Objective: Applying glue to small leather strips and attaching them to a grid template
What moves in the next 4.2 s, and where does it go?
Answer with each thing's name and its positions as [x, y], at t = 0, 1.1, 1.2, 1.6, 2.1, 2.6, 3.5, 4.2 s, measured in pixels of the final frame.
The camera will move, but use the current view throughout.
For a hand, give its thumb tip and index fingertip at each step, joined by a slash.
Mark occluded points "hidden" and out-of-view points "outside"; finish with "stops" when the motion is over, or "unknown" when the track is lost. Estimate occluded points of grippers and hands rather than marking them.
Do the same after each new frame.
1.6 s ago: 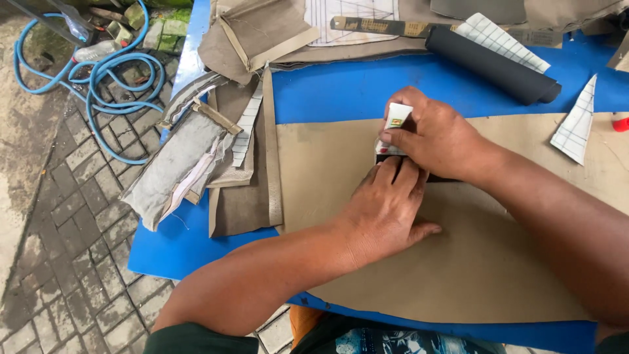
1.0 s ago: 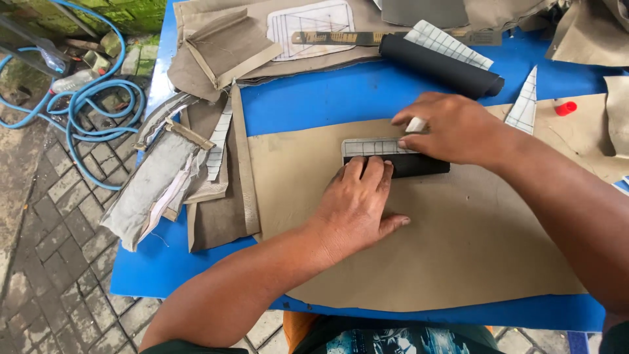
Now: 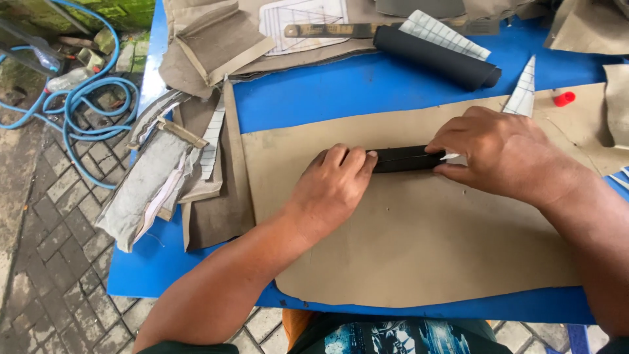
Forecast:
small white glue tube: [451, 156] [422, 136] [433, 130] [449, 127] [435, 151] [494, 80] [412, 184] [401, 202]
black leather sheet with white grid backing: [398, 158] [394, 167] [397, 167] [400, 167] [406, 183] [392, 130] [379, 141] [380, 143]
left hand: [349, 161]/[371, 153] [376, 185]/[376, 174] [374, 187]/[375, 175] [374, 191]/[378, 148] [394, 194]/[393, 167] [385, 217]/[376, 183] [345, 210]/[363, 207] [350, 218]/[353, 206]
right hand: [440, 164]/[436, 146] [404, 140]/[397, 128] [412, 134]/[408, 123] [433, 135]/[422, 121] [420, 166]/[421, 158] [459, 84]/[470, 64] [397, 204]/[392, 188] [390, 225]/[382, 209]

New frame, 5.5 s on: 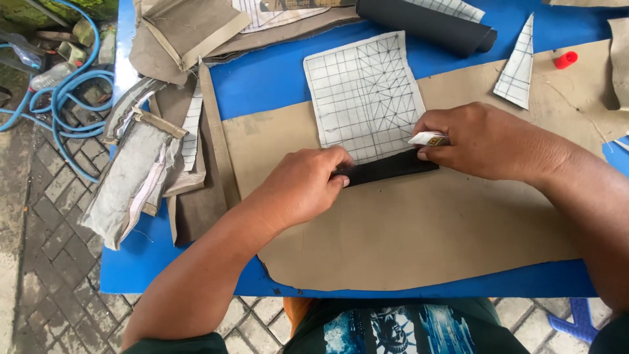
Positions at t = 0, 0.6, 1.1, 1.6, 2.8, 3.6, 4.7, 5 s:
small white glue tube: [429, 140] [423, 154] [418, 200] [400, 148] [416, 188] [418, 154] [409, 138] [388, 150]
black leather sheet with white grid backing: [369, 108] [367, 106] [376, 123] [373, 128] [378, 126] [379, 114] [373, 145] [370, 142]
left hand: [345, 179]/[348, 166] [327, 171]/[341, 183] [335, 190]/[344, 199] [415, 275]/[393, 195] [414, 265]/[393, 191] [336, 161]/[329, 148] [401, 274]/[390, 194] [398, 279]/[388, 196]
right hand: [422, 155]/[417, 142] [432, 154]/[410, 148] [417, 195]/[419, 186] [388, 163]/[379, 152] [419, 225]/[402, 195] [419, 158]/[413, 143] [404, 155]/[380, 139] [386, 161]/[376, 151]

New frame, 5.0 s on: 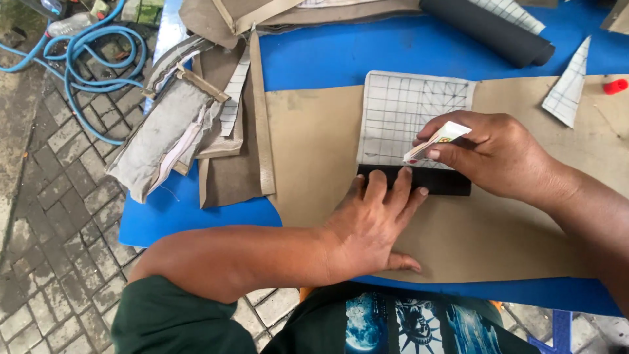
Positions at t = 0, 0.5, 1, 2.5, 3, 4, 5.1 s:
small white glue tube: [435, 141] [403, 145] [487, 168] [393, 108] [460, 117] [449, 141] [379, 113]
black leather sheet with white grid backing: [414, 132] [414, 115] [417, 132] [412, 114] [419, 123] [418, 110] [411, 145]
left hand: [419, 269]/[423, 186] [420, 263]/[422, 187] [420, 243]/[425, 176] [424, 227]/[421, 163] [423, 229]/[421, 163] [392, 131]/[386, 121] [428, 239]/[420, 164]
right hand: [431, 150]/[422, 140] [394, 150]/[387, 149] [469, 184]/[456, 167] [375, 118]/[378, 112] [439, 125]/[442, 125] [448, 142]/[443, 128] [371, 114]/[366, 111]

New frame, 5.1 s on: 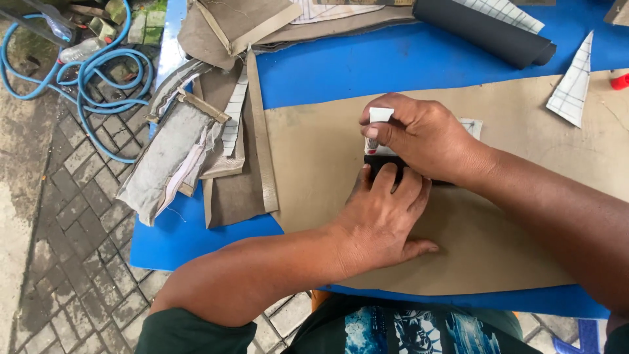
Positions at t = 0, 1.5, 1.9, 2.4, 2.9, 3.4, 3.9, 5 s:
small white glue tube: [377, 125] [471, 117] [384, 94] [472, 103] [425, 141] [482, 158] [494, 137] [482, 114]
black leather sheet with white grid backing: [413, 154] [429, 141] [414, 144] [426, 141] [406, 144] [428, 151] [432, 147] [418, 163]
left hand: [436, 249]/[423, 173] [428, 195]/[403, 138] [426, 221]/[403, 144] [427, 208]/[424, 146] [423, 209]/[416, 155] [372, 151]/[395, 142] [371, 143]/[376, 160] [419, 214]/[417, 221]
right hand: [369, 127]/[365, 124] [461, 146]/[466, 117] [376, 98]/[375, 92] [470, 112]/[464, 106] [431, 139]/[442, 146] [489, 153]/[462, 148] [474, 178]/[465, 138] [462, 115]/[465, 114]

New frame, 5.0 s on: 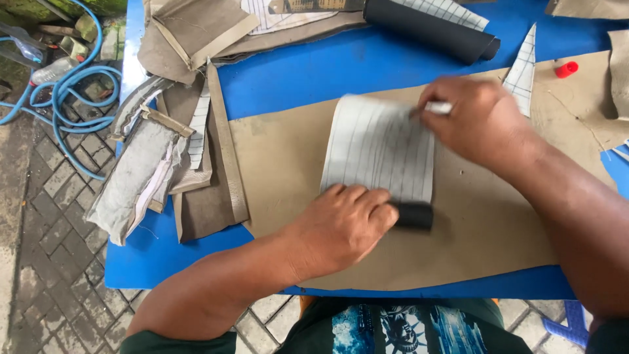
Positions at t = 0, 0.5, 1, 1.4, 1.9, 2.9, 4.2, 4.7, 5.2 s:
small white glue tube: [437, 108] [418, 185] [423, 137] [385, 194] [382, 201] [430, 173] [417, 151] [367, 174] [454, 158]
black leather sheet with white grid backing: [379, 160] [368, 112] [377, 126] [375, 132] [375, 135] [374, 122] [376, 127] [376, 121] [378, 127]
left hand: [381, 210]/[379, 217] [370, 189]/[370, 196] [366, 208]/[366, 188] [349, 209]/[365, 184] [348, 214]/[362, 181] [363, 202]/[362, 198] [402, 258]/[391, 191] [405, 258]/[388, 196] [399, 240]/[399, 186]
right hand: [419, 111]/[422, 109] [422, 188]/[411, 180] [407, 149]/[389, 148] [371, 219]/[364, 202] [373, 222]/[368, 211] [435, 182]/[419, 178] [421, 174]/[410, 156] [360, 186]/[349, 171] [451, 176]/[438, 168]

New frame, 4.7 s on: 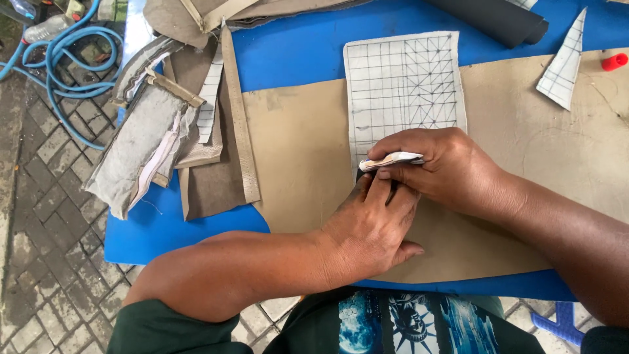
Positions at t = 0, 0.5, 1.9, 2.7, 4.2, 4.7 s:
small white glue tube: [391, 159] [485, 149] [458, 133] [393, 145] [443, 153] [446, 180]
black leather sheet with white grid backing: [405, 103] [407, 109] [405, 100] [413, 108] [411, 111] [408, 128]
left hand: [422, 250]/[411, 185] [417, 231]/[424, 175] [389, 160]/[414, 151] [428, 262]/[419, 180] [373, 145]/[373, 156] [414, 204]/[418, 163]
right hand: [383, 172]/[372, 155] [480, 168]/[466, 158] [455, 145]/[461, 126] [383, 155]/[376, 137] [456, 153]/[434, 144] [458, 185]/[443, 171]

